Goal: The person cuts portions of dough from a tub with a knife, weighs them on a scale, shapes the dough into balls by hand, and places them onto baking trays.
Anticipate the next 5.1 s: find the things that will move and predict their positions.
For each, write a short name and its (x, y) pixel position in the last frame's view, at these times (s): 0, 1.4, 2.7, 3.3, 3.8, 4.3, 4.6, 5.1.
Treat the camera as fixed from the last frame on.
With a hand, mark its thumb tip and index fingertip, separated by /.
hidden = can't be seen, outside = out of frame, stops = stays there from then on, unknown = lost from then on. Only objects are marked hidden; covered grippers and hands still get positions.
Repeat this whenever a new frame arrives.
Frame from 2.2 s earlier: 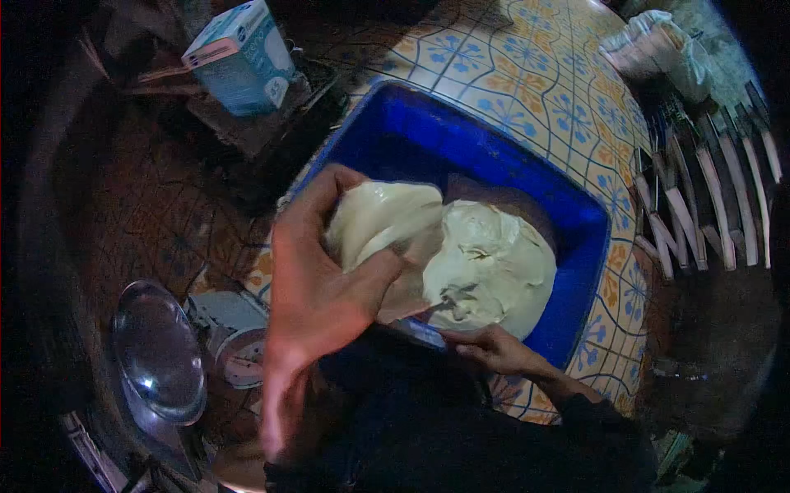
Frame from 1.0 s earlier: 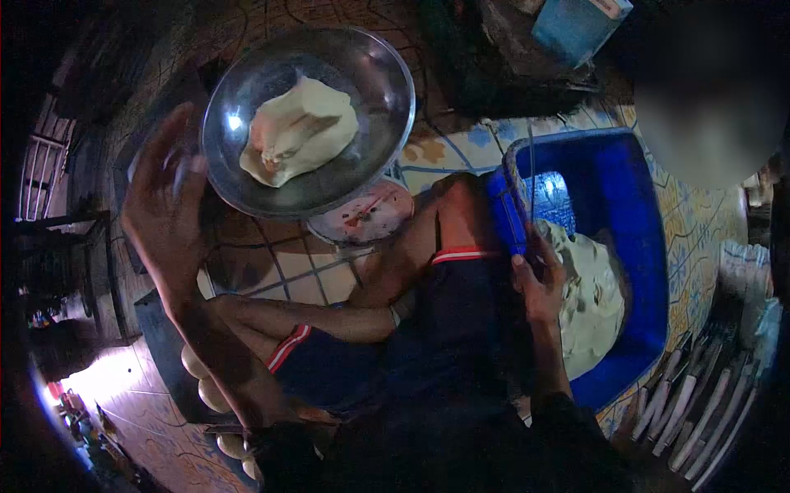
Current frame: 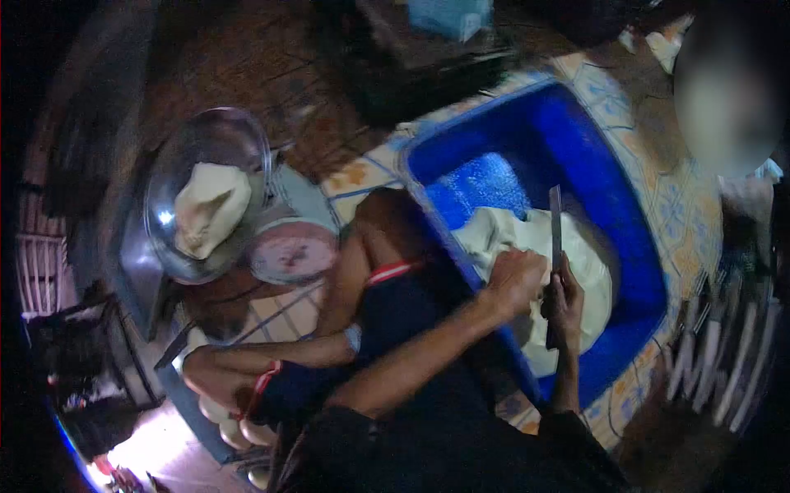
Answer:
long knife with dark handle: (555, 244) (533, 232) hidden hidden hidden hidden hidden (528, 280)
round steel weighing bowl: (207, 195) (207, 195) (194, 189) (214, 188) (202, 195) (184, 180) (184, 206) (206, 193)
portion of dough: (211, 208) (211, 208) (209, 202) (213, 159) (185, 141) (218, 71) (160, 80) (277, 349)
left hand: (531, 277)/(529, 269) (209, 337)/(222, 334) (184, 257)/(171, 240) (188, 247)/(185, 241) (174, 256)/(173, 240) (151, 265)/(145, 241) (154, 266)/(136, 238) (223, 357)/(232, 318)
right hand: (553, 272)/(558, 251) (535, 266)/(534, 237) (213, 251)/(185, 244) (168, 146)/(165, 147) (148, 96)/(140, 112) outside/(181, 7) unknown

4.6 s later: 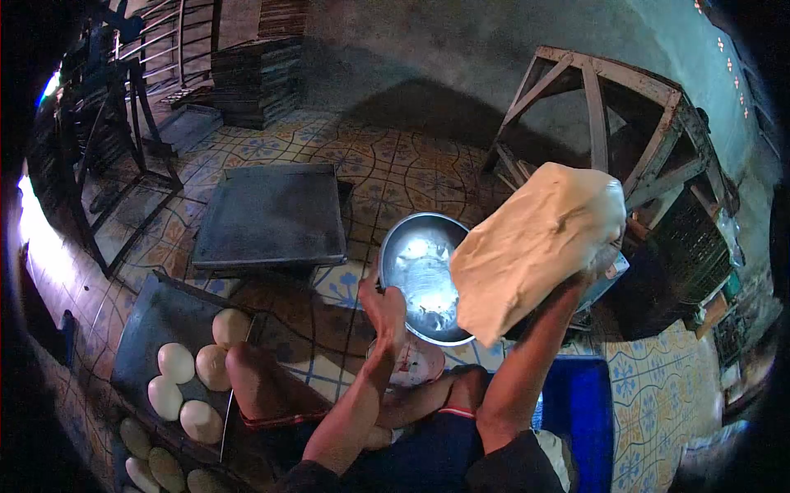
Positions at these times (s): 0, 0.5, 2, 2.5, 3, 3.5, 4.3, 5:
portion of dough: (538, 246) (431, 399) (396, 401) (389, 416) (384, 409) (358, 409) (167, 309) hidden
left hand: (389, 283)/(389, 253) (386, 379)/(400, 363) (369, 375)/(394, 372) (355, 397)/(370, 397) (358, 396)/(373, 388) (371, 409)/(361, 372) (180, 368)/(169, 353) (462, 390)/(458, 387)
right hand: (610, 229)/(598, 212) (454, 367)/(444, 352) (407, 397)/(417, 398) (414, 388)/(403, 387) (386, 395)/(380, 382) (343, 402)/(321, 366) (184, 314)/(186, 288) (550, 403)/(548, 394)

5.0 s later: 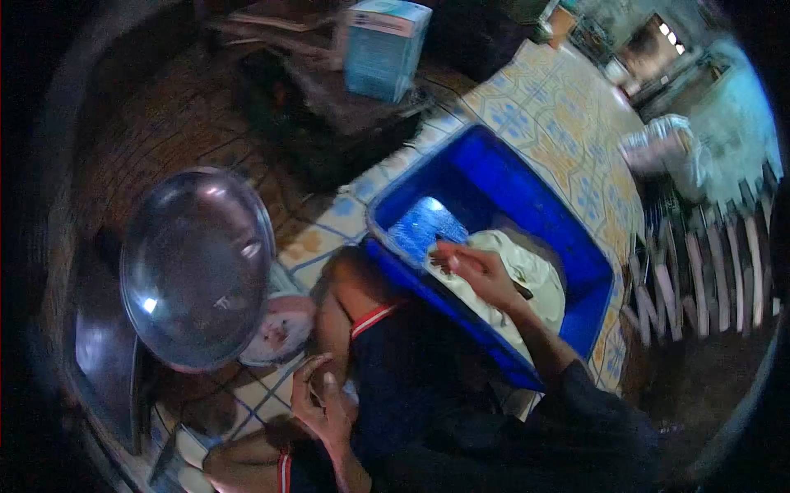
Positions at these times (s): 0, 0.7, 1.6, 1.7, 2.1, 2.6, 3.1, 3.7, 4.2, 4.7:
long knife with dark handle: (516, 287) (516, 287) (516, 287) (516, 287) (516, 287) (526, 248) (593, 229) (574, 224) (563, 234) (537, 303)
portion of dough: hidden hidden hidden hidden hidden hidden hidden hidden (525, 288) (512, 267)
large mass of dough: (509, 283) (509, 283) (509, 283) (509, 283) (509, 283) (509, 283) (509, 283) (547, 266) (519, 297) (518, 292)
left hand: (326, 369)/(324, 358) (420, 298)/(423, 288) (397, 284)/(390, 281) (393, 274)/(370, 261) (538, 286)/(516, 254) (485, 211)/(483, 200) (536, 231)/(531, 207) (567, 311)/(564, 300) (534, 289)/(529, 266) (518, 252)/(517, 238)
right hand: (449, 259)/(438, 244) (436, 201)/(435, 215) (402, 259)/(389, 255) (432, 231)/(408, 237) (514, 228)/(518, 202) (541, 259)/(531, 250) (591, 263)/(591, 254) (592, 262)/(593, 250) (580, 262)/(579, 251) (548, 323)/(547, 299)

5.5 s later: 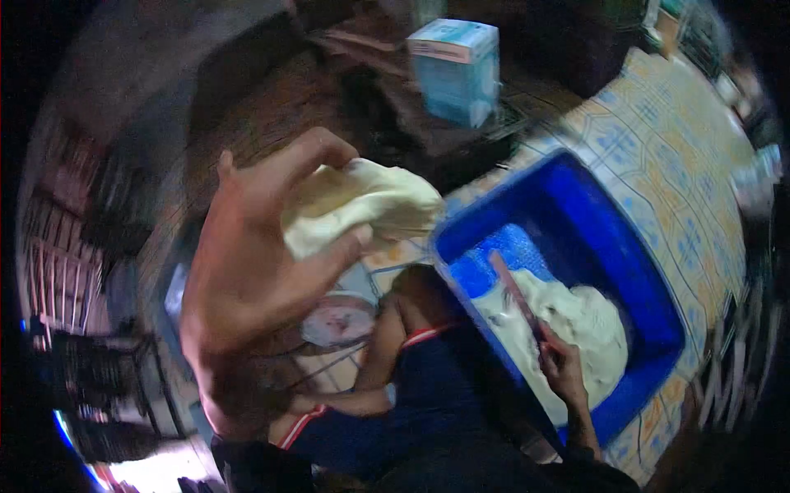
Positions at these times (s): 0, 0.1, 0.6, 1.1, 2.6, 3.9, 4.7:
long knife with dark handle: (520, 302) (507, 302) (476, 296) (477, 291) (233, 269) (559, 286) hidden
portion of dough: (360, 207) (283, 213) (282, 270) stops
left hand: (354, 238)/(343, 163) (275, 222)/(254, 171) (258, 262)/(225, 235) (213, 320)/(214, 308) (178, 348)/(194, 334) (314, 400)/(329, 388) (244, 364)/(238, 347)
right hand: (545, 348)/(539, 325) (526, 341)/(523, 319) (505, 325)/(503, 308) (506, 328)/(504, 304) (270, 331)/(267, 300) (543, 331)/(549, 313) (442, 326)/(434, 306)

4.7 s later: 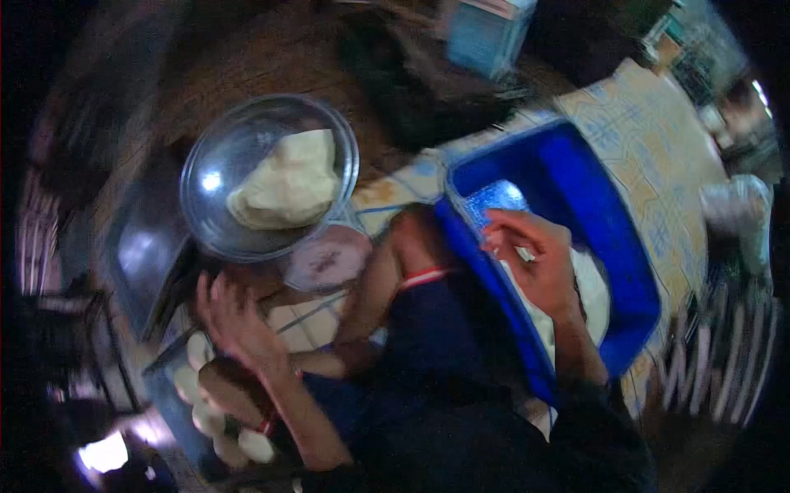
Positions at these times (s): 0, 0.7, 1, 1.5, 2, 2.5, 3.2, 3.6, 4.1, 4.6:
round steel weighing bowl: (269, 177) (266, 160) (251, 136) (252, 180) (266, 184) stops
portion of dough: (286, 182) (263, 176) (244, 149) (330, 94) (292, 393) (299, 345) (314, 356) (309, 350) (318, 352) (306, 380)
left hand: (218, 295)/(210, 274) (213, 224)/(197, 211) (191, 208)/(162, 189) (191, 230)/(176, 208) (293, 359)/(284, 321) (265, 358)/(280, 341) (289, 345)/(292, 334) (271, 347)/(293, 332) (285, 344)/(298, 326) (330, 397)/(295, 331)
right hand: (496, 235)/(491, 210) (249, 133)/(247, 134) (238, 89)/(217, 92) outside (274, 412)/(258, 373) (302, 324)/(315, 315) (300, 354)/(309, 332) (303, 323)/(309, 321) (294, 331)/(301, 324) (295, 377)/(248, 341)

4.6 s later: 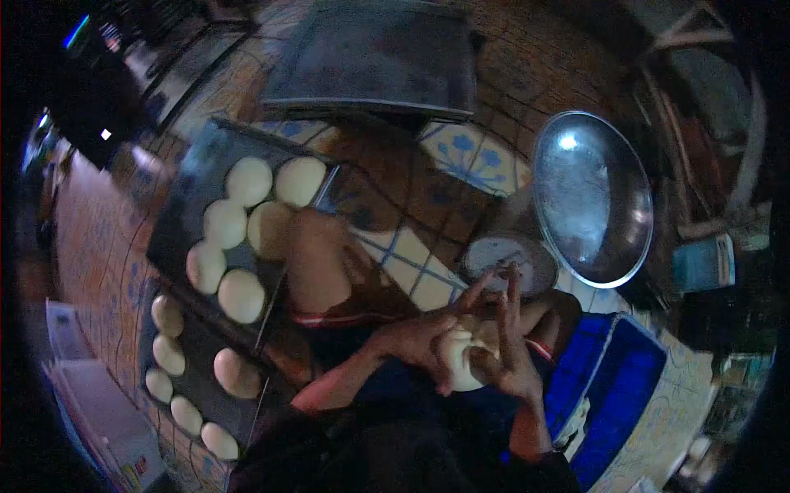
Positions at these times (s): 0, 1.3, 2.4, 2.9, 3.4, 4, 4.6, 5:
long knife with dark handle: hidden hidden (601, 430) (604, 473) (624, 430) (589, 441) (565, 389) (592, 348)
portion of dough: (467, 355) (215, 159) stops
portion of dough: hidden hidden hidden (565, 405) (585, 422) (650, 429) (728, 340) (618, 214)
large mass of dough: (573, 425) (573, 425) (573, 425) (546, 430) (544, 439) stops
left hand: (456, 380)/(490, 307) (239, 276)/(238, 256) (595, 423)/(594, 414) (564, 419)/(586, 388) (593, 423)/(598, 418) (656, 429)/(666, 418) (718, 336)/(737, 322) (600, 205)/(634, 159)
right hand: (471, 348)/(497, 292) (257, 220)/(267, 189) (563, 436)/(572, 436) (577, 465)/(585, 464) (576, 442)/(587, 433) (567, 448)/(566, 433) (543, 418)/(545, 395) (548, 380)/(554, 358)

